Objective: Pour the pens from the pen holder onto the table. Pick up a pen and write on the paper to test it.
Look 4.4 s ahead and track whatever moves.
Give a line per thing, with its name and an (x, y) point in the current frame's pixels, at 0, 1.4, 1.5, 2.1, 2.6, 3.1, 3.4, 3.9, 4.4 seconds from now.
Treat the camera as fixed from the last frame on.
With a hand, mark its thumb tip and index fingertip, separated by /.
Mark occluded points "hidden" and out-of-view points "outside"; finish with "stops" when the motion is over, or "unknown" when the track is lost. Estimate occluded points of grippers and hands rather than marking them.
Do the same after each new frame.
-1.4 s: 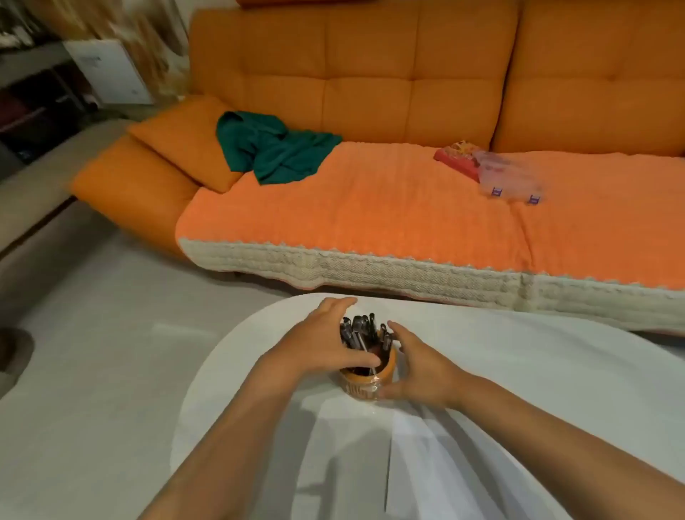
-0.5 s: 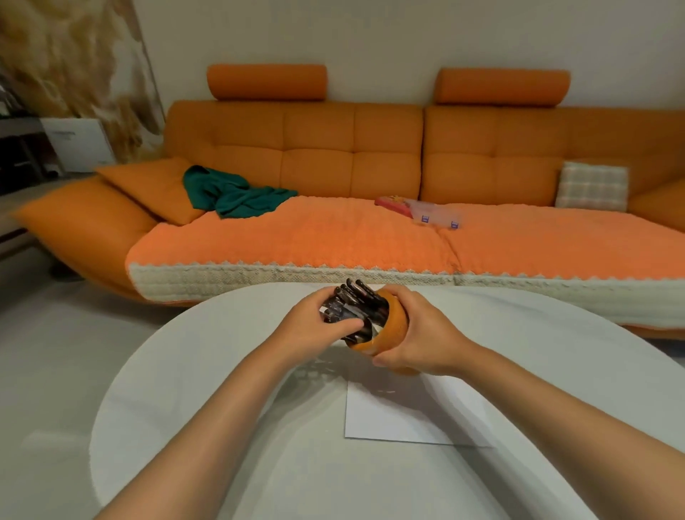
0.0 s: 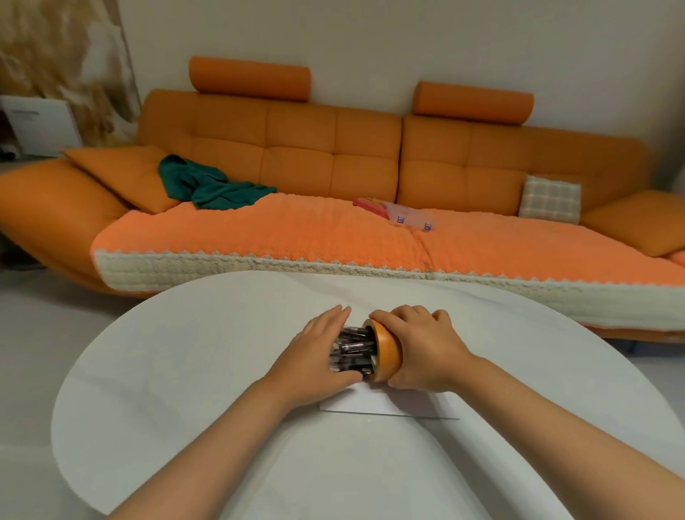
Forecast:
orange-brown pen holder: (390, 351) (464, 328) (475, 330) (455, 315) (324, 293) (294, 283) stops
bunch of pens: (353, 350) (367, 355) (366, 356) (375, 369) (360, 374) (360, 374) (360, 374) (376, 367) (348, 354)
left hand: (364, 372)/(351, 303) (399, 377)/(406, 341) (396, 371)/(406, 342) (426, 340)/(426, 305) (306, 284)/(299, 262) (280, 274)/(274, 252) (276, 274)/(269, 270) (393, 385)/(384, 332) (351, 360)/(346, 339)
right hand: (376, 381)/(368, 317) (480, 363)/(449, 316) (492, 369)/(463, 318) (444, 348)/(462, 283) (311, 303)/(336, 260) (276, 291)/(309, 258) (329, 300)/(333, 274) (418, 363)/(403, 338) (417, 364)/(401, 356)

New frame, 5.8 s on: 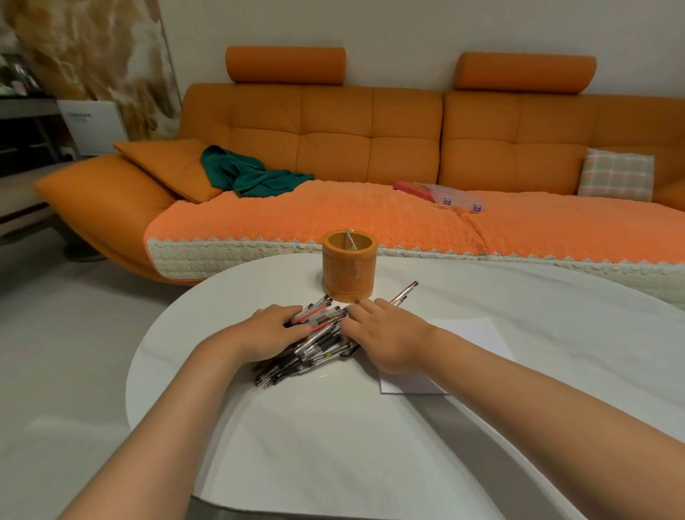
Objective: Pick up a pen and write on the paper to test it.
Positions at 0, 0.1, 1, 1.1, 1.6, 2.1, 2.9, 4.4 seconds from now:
bunch of pens: (310, 341) (307, 344) (297, 341) stops
red-ink pen with black grip: (387, 306) (385, 302) (502, 333) (496, 330) (469, 333) (488, 340) (454, 314) (455, 325)
left hand: (315, 326)/(306, 305) (329, 331)/(320, 305) (393, 350)/(387, 336) (400, 345)/(398, 327) (438, 334)/(432, 330) (435, 338)/(430, 342) (427, 369)/(428, 348) (427, 382)/(424, 353)
right hand: (359, 335)/(350, 330) (352, 339)/(342, 330) (452, 345)/(445, 332) (452, 331)/(444, 326) (436, 332)/(438, 338) (437, 338)/(433, 333) (439, 312)/(428, 307) (424, 337)/(432, 335)

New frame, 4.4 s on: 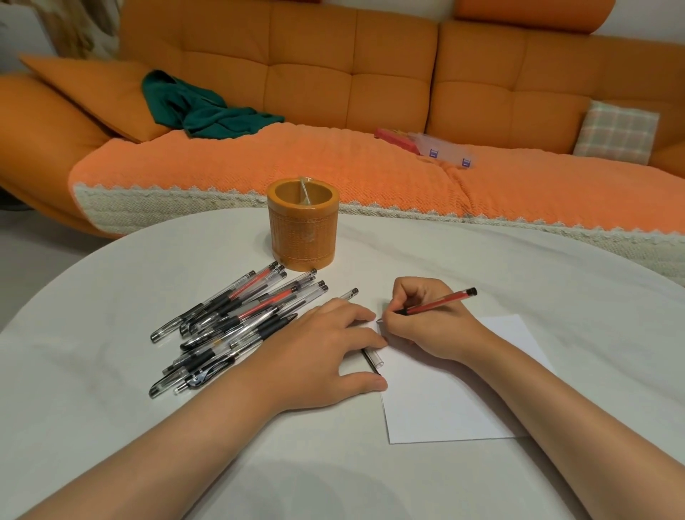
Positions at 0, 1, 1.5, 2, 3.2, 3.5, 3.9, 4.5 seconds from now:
red-ink pen with black grip: (428, 306) (430, 310) (430, 310) (449, 299) (428, 318) (432, 328) (452, 336) (393, 270)
left hand: (386, 380)/(387, 339) (387, 382)/(388, 341) (387, 381)/(388, 339) (386, 378)/(389, 338) (369, 314)/(374, 313) (389, 324)/(388, 338) (413, 345)/(412, 359) (326, 296)/(332, 292)
right hand: (389, 318)/(399, 318) (389, 324)/(404, 323) (386, 326)/(399, 325) (398, 302)/(407, 303) (412, 318)/(400, 316) (400, 339)/(403, 332) (399, 360)/(446, 357) (406, 269)/(401, 260)

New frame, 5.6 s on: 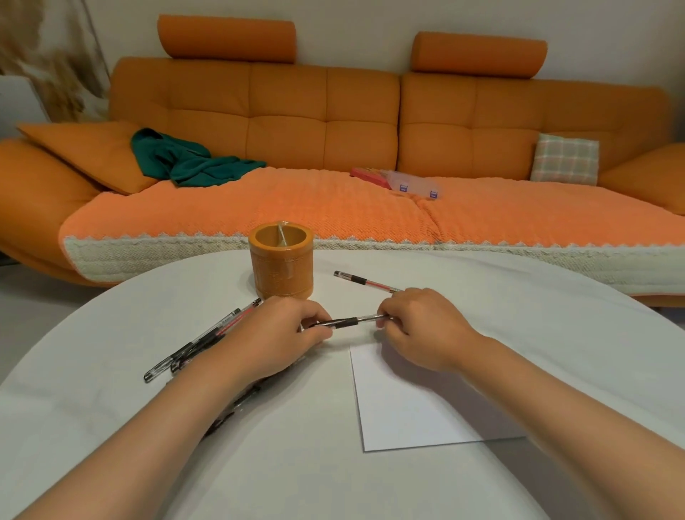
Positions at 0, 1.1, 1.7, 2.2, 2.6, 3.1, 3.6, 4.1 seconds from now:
clear capped pen with black grip: (353, 321) (416, 332) (421, 304) (411, 311) (410, 320) (406, 324) stops
left hand: (332, 327)/(334, 327) (334, 332)/(334, 331) (344, 351)/(353, 347) (359, 382)/(359, 365) (362, 382)/(357, 366) (362, 382)/(369, 358) stops
right hand: (388, 318)/(387, 326) (408, 320)/(391, 301) (388, 302)/(383, 314) (375, 329)/(380, 334) (373, 335)/(381, 337) (369, 337)/(379, 337) (367, 343)/(379, 342) (369, 343)/(379, 342)

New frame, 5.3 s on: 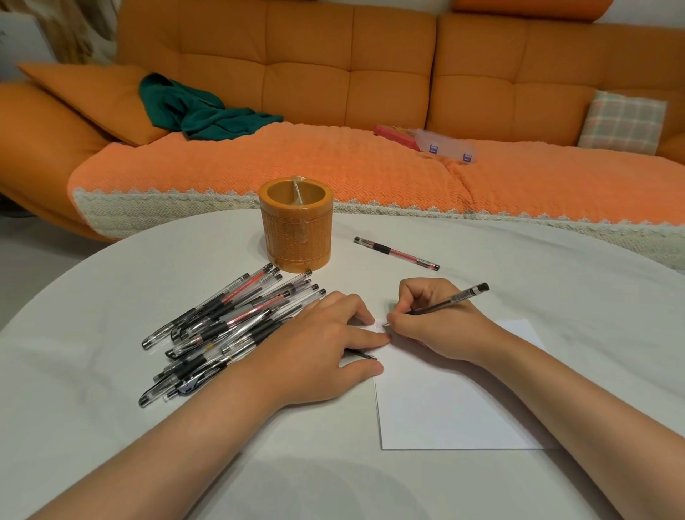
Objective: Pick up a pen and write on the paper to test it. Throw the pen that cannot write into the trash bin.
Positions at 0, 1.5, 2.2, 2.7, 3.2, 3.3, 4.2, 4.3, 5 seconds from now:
clear capped pen with black grip: (439, 305) (427, 316) (421, 321) (428, 323) (465, 334) (466, 337) outside outside outside
left hand: (384, 363)/(394, 337) (355, 308)/(362, 296) (367, 317)/(372, 312) (387, 317)/(390, 322) (426, 319)/(420, 340) (424, 319)/(425, 333) outside outside outside
right hand: (390, 316)/(404, 320) (415, 312)/(397, 300) (404, 316)/(385, 310) (410, 328)/(402, 323) (456, 331)/(438, 331) (457, 343)/(448, 324) outside outside outside

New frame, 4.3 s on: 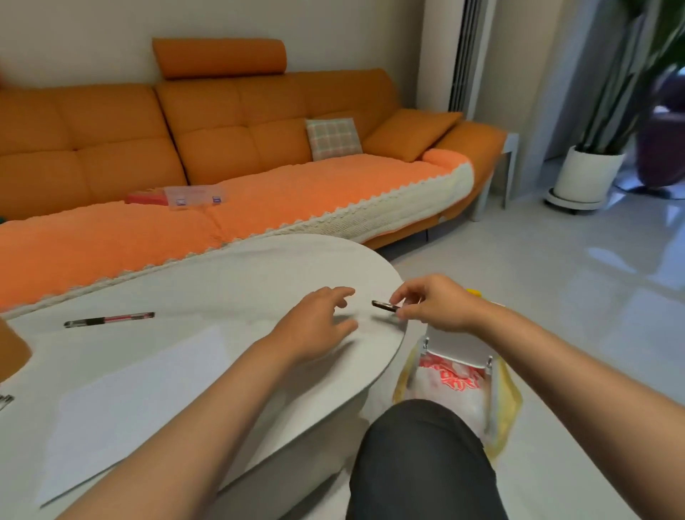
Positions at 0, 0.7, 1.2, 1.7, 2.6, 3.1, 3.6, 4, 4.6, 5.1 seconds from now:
clear capped pen with black grip: (398, 309) (439, 395) hidden hidden hidden hidden hidden hidden hidden hidden
black retractable pen: hidden hidden hidden hidden outside (44, 394) (73, 333) (95, 354) (111, 337) (97, 345)
left hand: (356, 318)/(355, 289) (380, 319)/(374, 305) (278, 318)/(277, 307) (55, 386)/(61, 369) outside (26, 407)/(27, 413) (26, 394)/(39, 391) (70, 423)/(78, 397) (51, 445)/(45, 422) (43, 450)/(57, 424)
right hand: (396, 315)/(391, 307) (430, 353)/(428, 349) (341, 300)/(348, 304) (76, 382)/(64, 388) outside (67, 381)/(42, 385) (39, 311)/(105, 329) (86, 311)/(113, 346) (99, 313)/(61, 354) (71, 378)/(73, 378)

